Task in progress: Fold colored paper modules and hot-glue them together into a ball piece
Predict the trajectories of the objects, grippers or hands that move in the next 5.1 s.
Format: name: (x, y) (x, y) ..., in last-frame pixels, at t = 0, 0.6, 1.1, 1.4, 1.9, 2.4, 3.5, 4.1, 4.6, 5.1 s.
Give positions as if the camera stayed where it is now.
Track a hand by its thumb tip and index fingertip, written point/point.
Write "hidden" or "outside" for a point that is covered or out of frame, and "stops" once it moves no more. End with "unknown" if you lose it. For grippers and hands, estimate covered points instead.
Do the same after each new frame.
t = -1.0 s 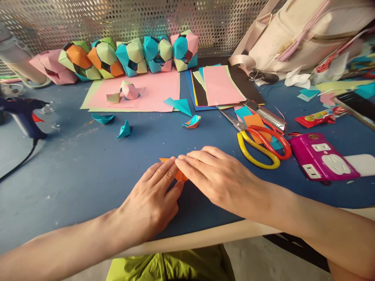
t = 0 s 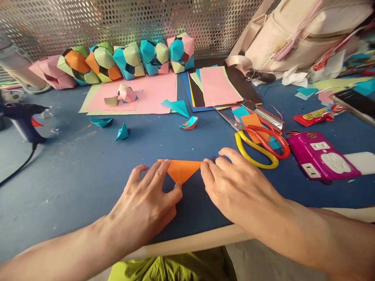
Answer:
small orange origami paper: (181, 169) (174, 170) (184, 169) (187, 168) (186, 166) (181, 167) (180, 162) (177, 163) (176, 154) (180, 148)
left hand: (169, 194)/(178, 186) (170, 193)/(179, 185) (168, 191)/(172, 180) (168, 186)/(168, 175) (179, 184)/(176, 175) (171, 171)/(176, 159) (160, 166)/(168, 153) (167, 164)/(165, 151) (175, 155)/(171, 143) (178, 151)/(175, 139)
right hand: (223, 180)/(206, 169) (189, 176)/(176, 168) (211, 179)/(195, 164) (219, 183)/(198, 165) (238, 182)/(223, 181) (191, 165)/(189, 165) (195, 154)/(183, 155) (189, 155)/(178, 151) (190, 141)/(185, 139) (195, 137)/(190, 135)

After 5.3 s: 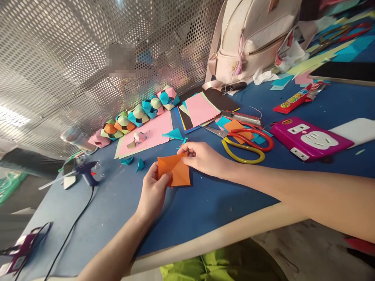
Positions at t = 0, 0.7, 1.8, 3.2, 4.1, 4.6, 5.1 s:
small orange origami paper: (174, 169) (170, 173) (170, 176) stops
left hand: (173, 173)/(171, 167) (165, 169)/(165, 167) (168, 171)/(168, 168) (166, 172)/(165, 169) (168, 173)/(166, 170) (164, 172)/(165, 168) (166, 173)/(164, 171)
right hand: (184, 160)/(180, 158) (177, 163)/(180, 160) (175, 165)/(178, 165) (177, 164)/(181, 165) (176, 165)/(181, 166) (176, 164)/(180, 167) (174, 167)/(179, 168)

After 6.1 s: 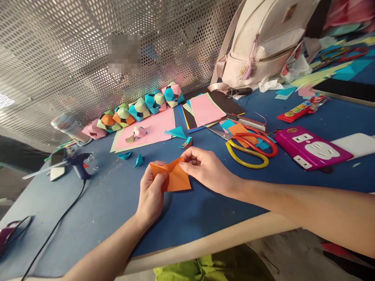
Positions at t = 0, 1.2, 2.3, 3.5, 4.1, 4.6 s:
small orange origami paper: (173, 175) (179, 182) (179, 185) (180, 183) (179, 182) (181, 185)
left hand: (165, 173)/(165, 169) (173, 172)/(177, 176) (177, 173)/(176, 178) (179, 174)/(178, 179) (176, 172)/(174, 176) (180, 174)/(178, 178)
right hand: (180, 164)/(184, 167) (180, 167)/(179, 168) (182, 170)/(180, 174) (182, 173)/(180, 177) (182, 174)/(179, 174) (184, 173)/(184, 177)

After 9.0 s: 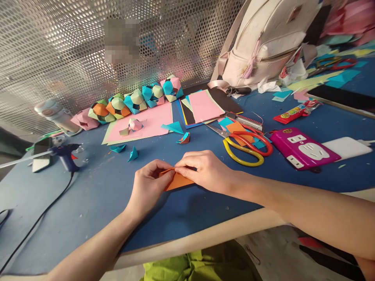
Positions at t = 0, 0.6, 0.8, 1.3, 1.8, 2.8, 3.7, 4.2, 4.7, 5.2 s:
small orange origami paper: (178, 180) (176, 172) (179, 173) (177, 175) (175, 174) (172, 169) (174, 175) (174, 175) (175, 171) (173, 175)
left hand: (175, 171)/(173, 173) (171, 165)/(174, 165) (175, 169)/(176, 164) (174, 169)/(176, 170) (171, 166)/(174, 168) (168, 168)/(163, 171) stops
right hand: (177, 168)/(176, 174) (182, 160)/(183, 170) (181, 162)/(182, 171) (179, 165)/(174, 171) (181, 163)/(173, 166) (174, 169)/(179, 166) (180, 164)/(177, 171) (178, 165)/(172, 169) (178, 159)/(181, 164) (178, 168)/(176, 175)

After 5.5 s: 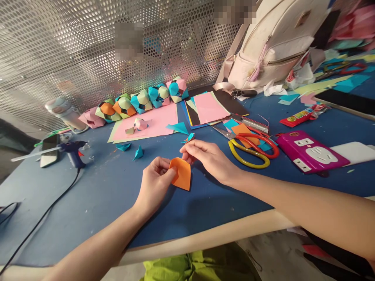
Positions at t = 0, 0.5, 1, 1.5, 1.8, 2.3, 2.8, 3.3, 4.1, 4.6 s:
small orange origami paper: (181, 173) (180, 175) (183, 176) (184, 177) (185, 177) (185, 180) (182, 178) (185, 185) (180, 174) (182, 177)
left hand: (177, 167)/(171, 172) (175, 169)/(171, 173) (178, 170)/(173, 173) (179, 170)/(174, 174) (181, 171)/(175, 173) (182, 170)/(173, 174) (178, 170)/(174, 168) (182, 176)/(180, 178) (175, 169)/(173, 168) (178, 173)/(175, 173)
right hand: (184, 149)/(182, 158) (177, 164)/(179, 167) (178, 166)/(181, 168) (179, 164)/(183, 169) (181, 162)/(185, 169) (180, 165)/(188, 172) (184, 166)/(185, 173) (179, 168)/(180, 173) (183, 165)/(184, 170) (180, 167)/(181, 172)

